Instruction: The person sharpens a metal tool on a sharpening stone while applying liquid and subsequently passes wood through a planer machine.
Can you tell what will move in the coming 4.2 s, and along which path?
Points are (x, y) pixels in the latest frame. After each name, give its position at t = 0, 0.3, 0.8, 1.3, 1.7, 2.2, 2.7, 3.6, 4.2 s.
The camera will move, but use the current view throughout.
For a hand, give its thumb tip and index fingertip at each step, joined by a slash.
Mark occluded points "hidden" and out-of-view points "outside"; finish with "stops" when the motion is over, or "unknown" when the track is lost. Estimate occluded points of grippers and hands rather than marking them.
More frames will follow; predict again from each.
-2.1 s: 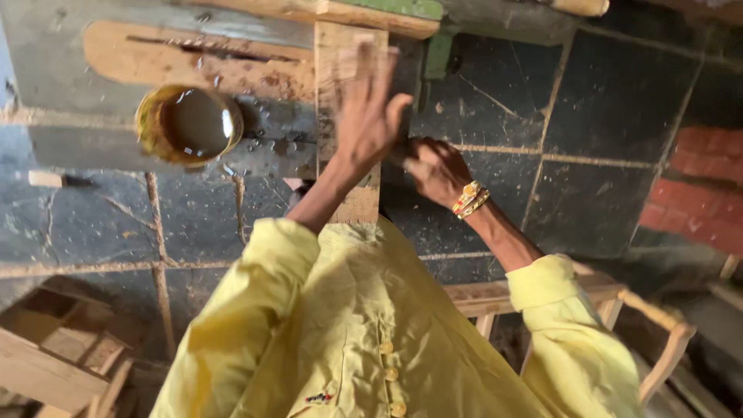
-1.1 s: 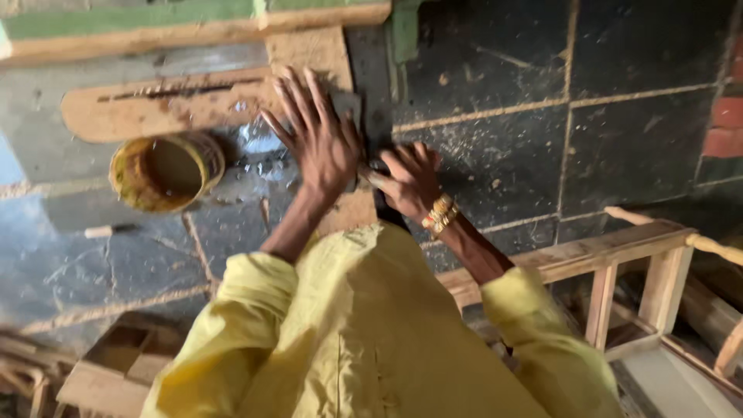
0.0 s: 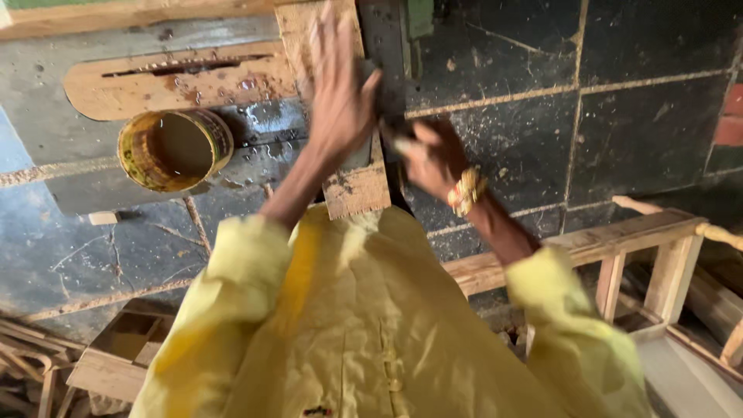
wooden-handled chisel: (388, 135) (392, 163) (391, 154) hidden hidden hidden (400, 127) (402, 76) (403, 149)
left hand: (371, 68)/(339, 19) (340, 148)/(315, 93) (422, 120)/(422, 80) (435, 104)/(425, 104) (426, 100)/(430, 78) (415, 48)/(416, 44) (430, 99)/(427, 72) (424, 34)/(419, 59) (405, 89)/(414, 91)
right hand: (403, 141)/(384, 119) (404, 161)/(390, 160) (402, 170)/(405, 158) (416, 142)/(417, 136) (414, 141)/(419, 140) (416, 110)/(418, 113) (430, 143)/(431, 141) (430, 117)/(440, 121) (433, 151)/(438, 141)

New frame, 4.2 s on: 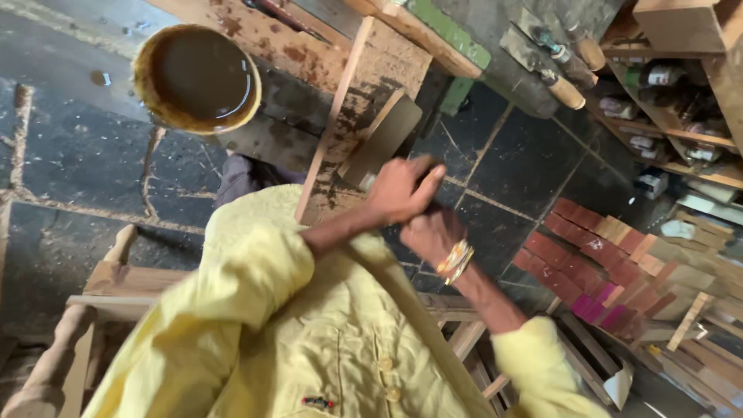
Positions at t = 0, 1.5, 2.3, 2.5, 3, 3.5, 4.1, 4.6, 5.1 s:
wooden-handled chisel: (398, 200) (408, 210) (410, 209) (410, 207) (410, 203) (418, 187) hidden hidden (429, 232)
grey rectangular sharpening stone: (381, 142) (381, 142) (381, 142) (381, 142) (381, 142) (381, 142) (381, 142) (381, 142) (327, 207)
left hand: (450, 166)/(440, 166) (439, 195)/(437, 188) (447, 177)/(438, 179) (479, 128)/(458, 140) (445, 181)/(455, 167) (458, 158)/(462, 139) (469, 161)/(472, 135) (458, 198)/(466, 163) (340, 227)/(311, 170)
right hand: (412, 213)/(418, 207) (418, 225)/(427, 218) (419, 224)/(427, 216) (437, 182)/(449, 184) (419, 221)/(427, 216) (432, 206)/(438, 211) (433, 220)/(441, 219) (429, 216)/(440, 195) (440, 230)/(418, 216)

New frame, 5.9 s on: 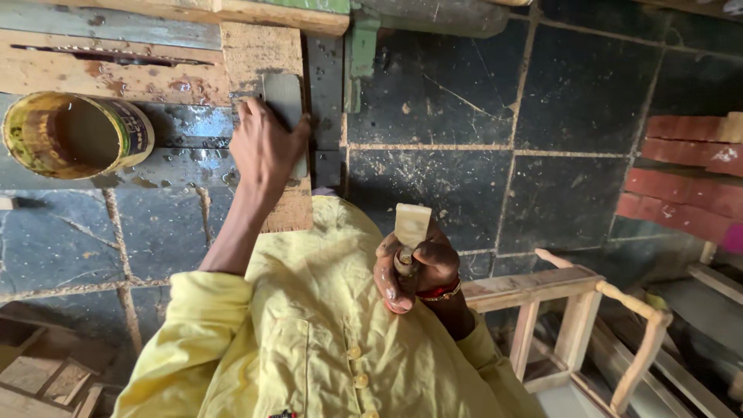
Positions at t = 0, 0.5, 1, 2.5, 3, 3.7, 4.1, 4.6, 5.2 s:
wooden-handled chisel: (406, 250) (401, 250) (337, 285) (78, 143) (91, 124) (112, 99) (111, 96) (138, 106) (115, 149)
grey rectangular sharpening stone: (284, 122) (261, 113) stops
left hand: (306, 122)/(257, 117) (334, 178)/(333, 168) (326, 294)/(316, 268) (80, 164)/(48, 138) (98, 149)/(50, 123) (83, 132)/(19, 96) (76, 124)/(14, 90) (72, 89)/(28, 29) (37, 131)/(31, 23)
right hand: (422, 250)/(385, 250) (415, 242)/(383, 252) (352, 263)/(320, 279) (74, 147)/(75, 138) (76, 130)/(83, 108) (105, 100)/(104, 91) (89, 86)/(97, 83) (113, 76)/(139, 106) (145, 119)/(201, 156)

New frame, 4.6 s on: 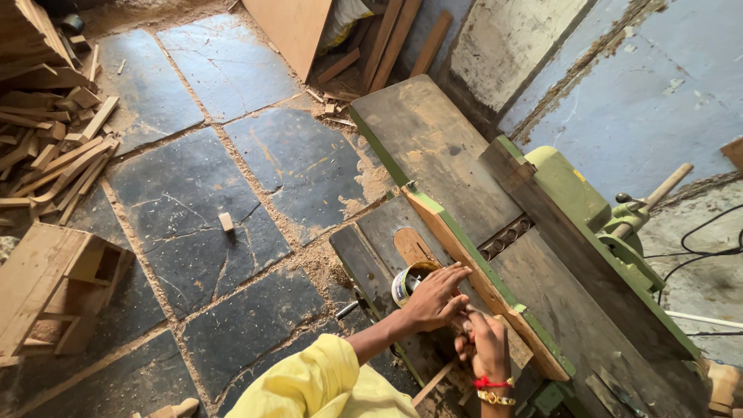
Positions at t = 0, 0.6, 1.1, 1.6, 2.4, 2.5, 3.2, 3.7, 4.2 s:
wooden-handled chisel: (462, 319) (463, 333) (456, 332) (467, 362) (465, 372) (467, 368) (463, 342) (474, 348) (456, 354)
left hand: (466, 298)/(468, 268) (461, 305)/(482, 276) (439, 262)/(452, 235) (395, 269)/(395, 272) (409, 290)/(407, 290) (416, 293)/(413, 293) (437, 312)/(436, 308) (436, 299)/(425, 297) (465, 346)/(483, 308)
right hand: (471, 305)/(462, 320) (499, 348)/(493, 380) (496, 369)/(475, 352) (508, 408)/(493, 382) outside/(501, 397) (499, 416)/(499, 392) (475, 371)/(478, 356) (489, 378)/(495, 362) (471, 354)/(457, 350)

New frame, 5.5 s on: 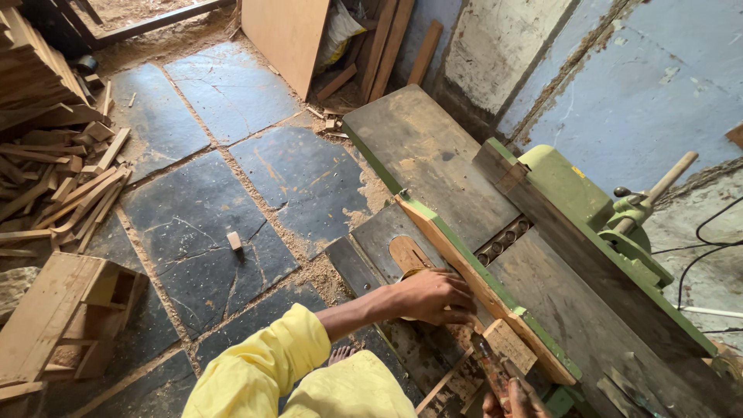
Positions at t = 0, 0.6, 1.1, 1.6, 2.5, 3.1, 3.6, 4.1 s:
wooden-handled chisel: (483, 348) (478, 351) (478, 346) (476, 342) (475, 348) (478, 366) (473, 380) outside
left hand: (469, 326)/(474, 311) (456, 317)/(461, 309) (451, 309)/(453, 302) (443, 300)/(448, 292) (447, 307)/(456, 298) (480, 362)/(504, 332) (474, 362)/(500, 321) (492, 343)/(512, 315)
right hand: (519, 386)/(508, 371) (520, 385)/(508, 371) (524, 386)/(511, 371) (516, 390)/(504, 367) (476, 372)/(489, 355) (462, 369)/(473, 355) (462, 395)/(476, 374) outside

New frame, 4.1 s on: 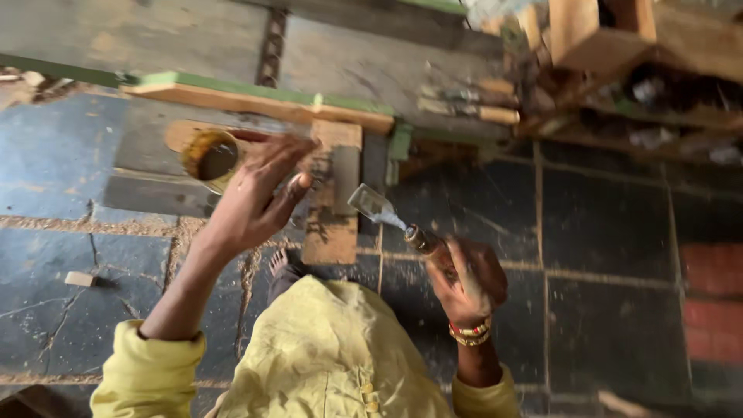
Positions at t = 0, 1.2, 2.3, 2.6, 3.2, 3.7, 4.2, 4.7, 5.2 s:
wooden-handled chisel: (412, 235) (405, 266) (427, 272) (432, 278) (427, 279) (427, 279) (424, 277) (414, 269) (389, 252)
left hand: (307, 178)/(311, 143) (380, 226)/(383, 227) (403, 262)/(415, 267) (399, 261)/(417, 271) (381, 256)/(408, 271) (377, 270)/(408, 268) (377, 252)/(401, 268) (349, 246)/(386, 246) (318, 204)/(365, 215)
right hand: (436, 247)/(451, 235) (407, 306)/(409, 267) (420, 274)/(441, 257) (422, 276)/(446, 259) (425, 279)/(448, 260) (423, 277)/(449, 261) (428, 276)/(450, 260) (422, 265)/(441, 250) (414, 252)/(428, 238)

